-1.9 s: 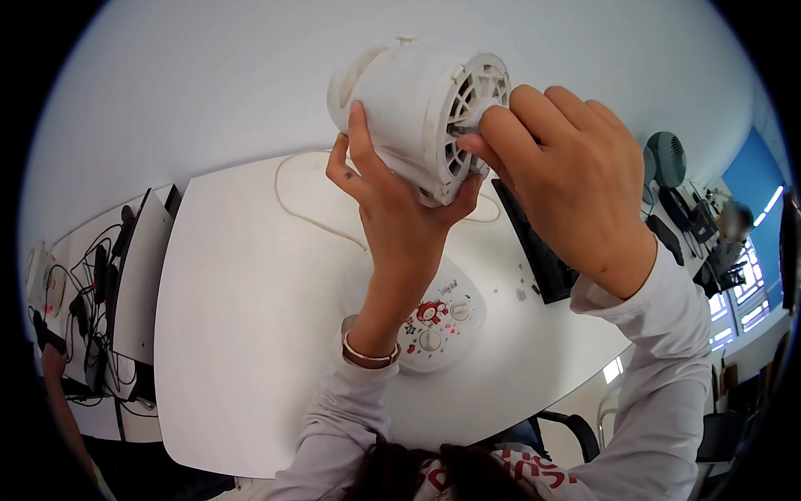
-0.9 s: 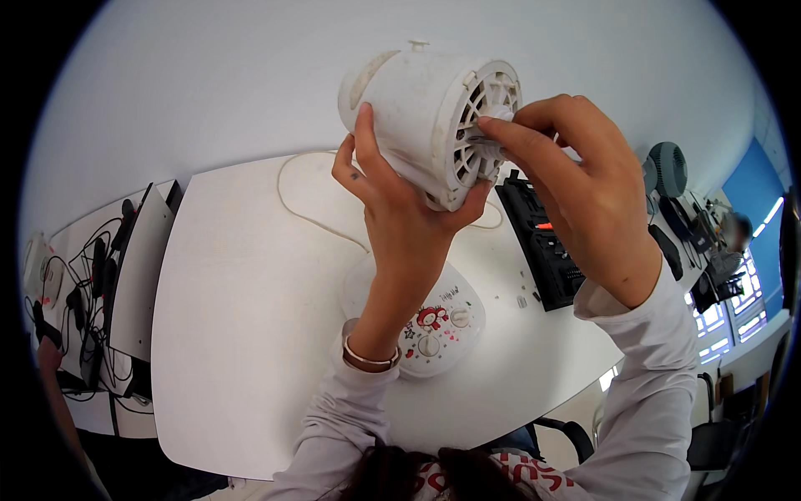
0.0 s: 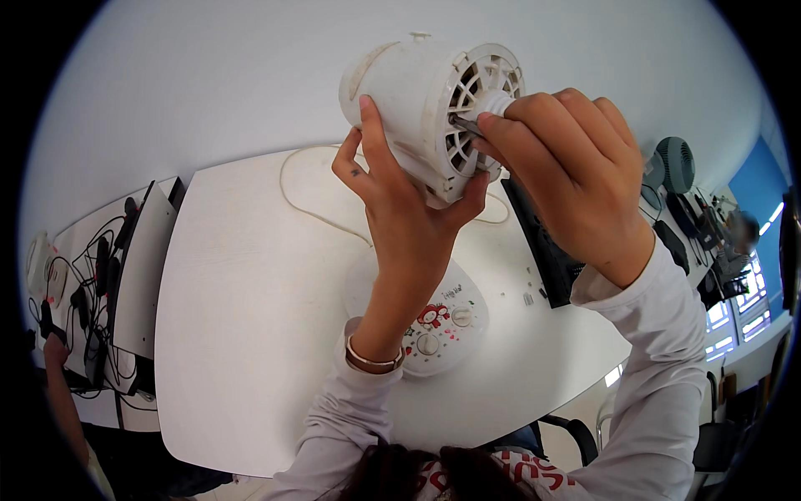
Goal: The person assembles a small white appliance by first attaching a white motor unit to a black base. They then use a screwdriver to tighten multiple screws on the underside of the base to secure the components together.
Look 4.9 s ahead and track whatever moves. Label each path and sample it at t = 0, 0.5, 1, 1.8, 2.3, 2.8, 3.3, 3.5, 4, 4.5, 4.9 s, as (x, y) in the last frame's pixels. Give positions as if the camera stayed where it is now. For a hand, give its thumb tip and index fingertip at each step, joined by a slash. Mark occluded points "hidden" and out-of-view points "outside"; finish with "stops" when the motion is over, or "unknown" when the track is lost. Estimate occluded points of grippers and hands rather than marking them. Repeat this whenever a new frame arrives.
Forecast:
white desk fan body with black-bottomed base: (433, 188) (433, 190) (437, 191) (433, 274) (426, 268) (419, 241) (421, 249) (423, 250) (420, 253) (491, 334) (443, 342)
metal screwdriver bit: (471, 127) (466, 119) hidden hidden hidden (658, 54) (556, 361) (538, 357) (530, 348) (599, 360) (562, 334)
left hand: (479, 178)/(362, 105) (472, 172)/(367, 104) (466, 168)/(369, 106) (459, 165)/(367, 98) (447, 158)/(366, 96) (442, 154)/(342, 111) (429, 224)/(375, 175) (446, 211)/(392, 163) (435, 183)/(396, 151) (289, 216)/(348, 189) (294, 232)/(354, 213)
right hand: (502, 156)/(500, 127) (496, 140)/(493, 129) (470, 120)/(496, 139) (492, 136)/(501, 147) (425, 126)/(446, 112) (674, 65)/(627, 94) (567, 366)/(555, 352) (537, 359)/(528, 351) (514, 366)/(516, 344) (559, 446)/(607, 321) (478, 469)/(544, 355)

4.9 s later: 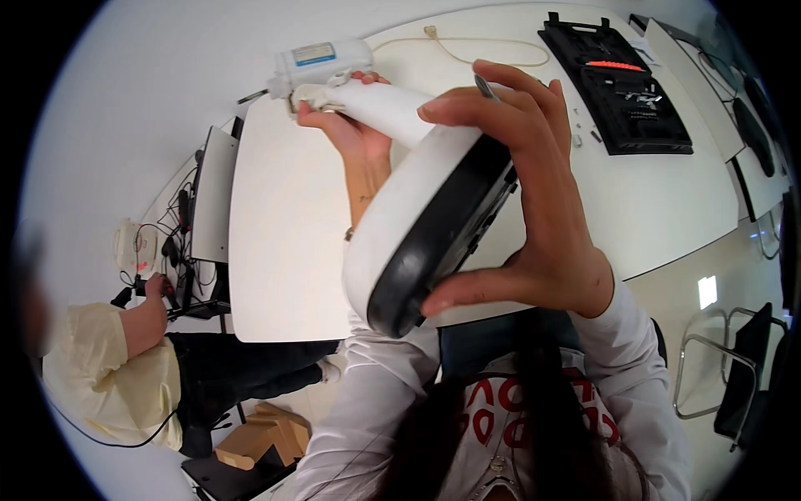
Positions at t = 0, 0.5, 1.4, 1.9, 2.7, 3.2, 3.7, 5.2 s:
white desk fan body with black-bottomed base: (419, 157) (406, 168) (412, 158) (447, 163) (426, 151) (428, 152) (429, 151) (429, 172)
metal screwdriver bit: (486, 90) (421, 145) (394, 197) (394, 139) (395, 92) (395, 92) (393, 89) (561, 73)
left hand: (299, 104)/(346, 73) (333, 132)/(376, 105) (346, 143)/(367, 139) (359, 137)/(369, 144) (352, 145)/(378, 146) (354, 145)/(384, 140) (389, 158)/(392, 134) (347, 192)/(360, 180)
right hand: (426, 298)/(449, 110) (382, 297)/(399, 166) (364, 306)/(380, 221) (468, 100)/(469, 75) (406, 121)/(393, 111) (405, 124)/(395, 112) (404, 114)/(384, 109) (569, 89)/(560, 49)

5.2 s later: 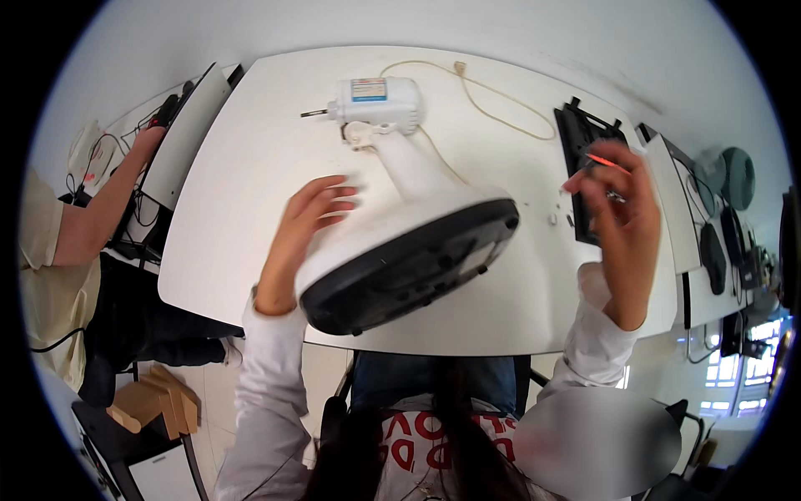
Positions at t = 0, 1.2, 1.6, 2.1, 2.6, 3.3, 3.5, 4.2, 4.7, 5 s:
white desk fan body with black-bottomed base: (416, 200) (374, 181) (374, 175) (384, 181) (410, 197) (441, 218) (441, 219) stops
metal screwdriver bit: (588, 169) (539, 254) (523, 243) (507, 238) (515, 237) (518, 245) (517, 251) (511, 240) stops
left hand: (330, 188)/(345, 182) (231, 228)/(259, 190) (223, 215)/(246, 173) (232, 221)/(260, 181) unknown
right hand: (588, 185)/(597, 149) (548, 260)/(560, 255) (528, 251)/(540, 249) (512, 248)/(524, 246) (522, 248)/(531, 245) (523, 253)/(531, 254) (521, 258)/(529, 257) (518, 251)/(523, 254) (516, 242)/(516, 260) (511, 250)/(525, 247)

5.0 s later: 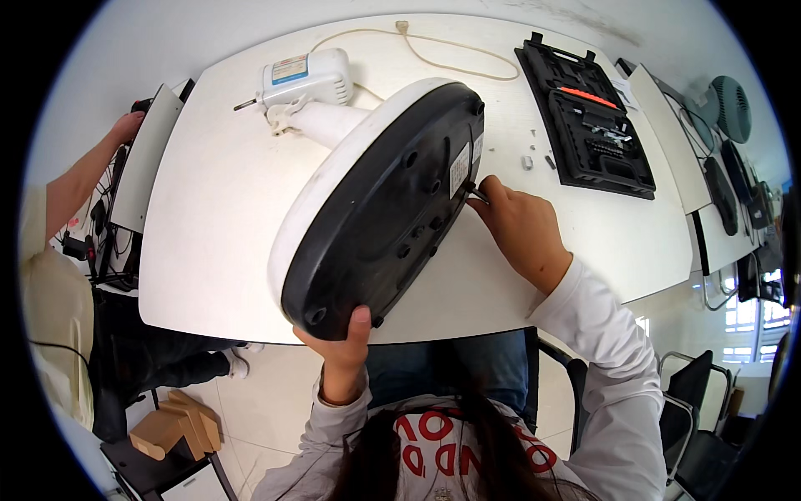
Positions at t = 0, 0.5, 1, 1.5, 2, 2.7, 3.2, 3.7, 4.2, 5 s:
right hand: (476, 203)/(492, 198) (474, 197)/(488, 205) (489, 201)/(498, 197) (483, 185)/(489, 212) (487, 184)/(489, 203) (483, 189)/(486, 205) (480, 196)/(488, 207) (482, 200)/(486, 200) (487, 186)/(490, 215) (481, 189)/(494, 212)

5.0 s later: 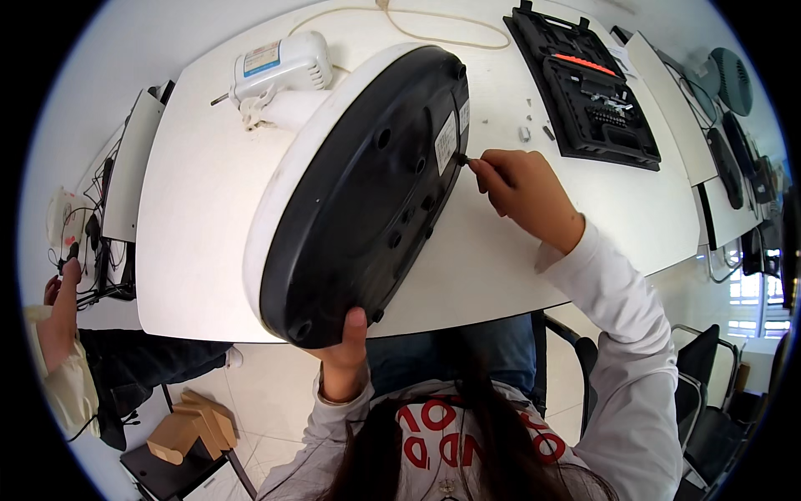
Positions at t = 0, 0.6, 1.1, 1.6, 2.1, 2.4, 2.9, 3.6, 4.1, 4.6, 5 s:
white desk fan body with black-bottomed base: (350, 173) (348, 172) (346, 172) (349, 172) (375, 151) (333, 146) (351, 134) (352, 172) (337, 178) (340, 162) (346, 167)
metal screwdriver bit: (471, 162) (470, 166) (470, 167) (471, 168) (485, 173) (486, 171) (495, 166) (471, 168) (448, 173) (454, 171) (459, 169)
left hand: (358, 313)/(283, 271) (353, 314)/(285, 271) (350, 314)/(283, 274) (360, 319)/(290, 275) (395, 307)/(336, 264) (395, 294)/(338, 247) (395, 295)/(335, 246) (366, 316)/(321, 277) (332, 305)/(291, 280) (341, 281)/(315, 264) (336, 293)/(303, 270)
right hand: (475, 165)/(491, 189) (469, 175)/(485, 184) (476, 176)/(487, 183) (486, 178)/(491, 175) (496, 179)/(497, 184) (488, 169)/(485, 172) (504, 158)/(502, 187) (473, 177)/(491, 178) (454, 160)/(449, 187) (458, 178)/(464, 170) (467, 164)/(462, 185)

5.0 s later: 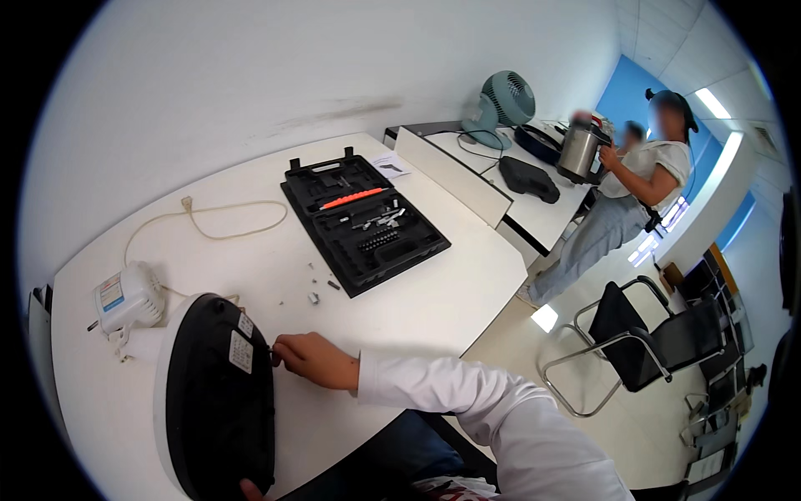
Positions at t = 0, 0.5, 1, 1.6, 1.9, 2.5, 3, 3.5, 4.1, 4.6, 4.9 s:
left hand: (240, 474)/(210, 464) (262, 475)/(207, 461) (258, 478)/(206, 463) (257, 479)/(196, 466) (258, 480)/(197, 468) (257, 482)/(202, 468) (255, 482)/(202, 469) (256, 485)/(202, 468) (256, 488)/(203, 472) (256, 489)/(202, 474) (242, 490)/(198, 468)
right hand: (277, 346)/(284, 360) (286, 354)/(286, 345) (286, 344)/(281, 335) (287, 345)/(290, 352) (289, 345)/(283, 339) (286, 351)/(274, 342) (285, 346)/(280, 338) (277, 341)/(291, 356) (285, 353)/(282, 348) (293, 347)/(280, 339) (293, 349)/(288, 343)

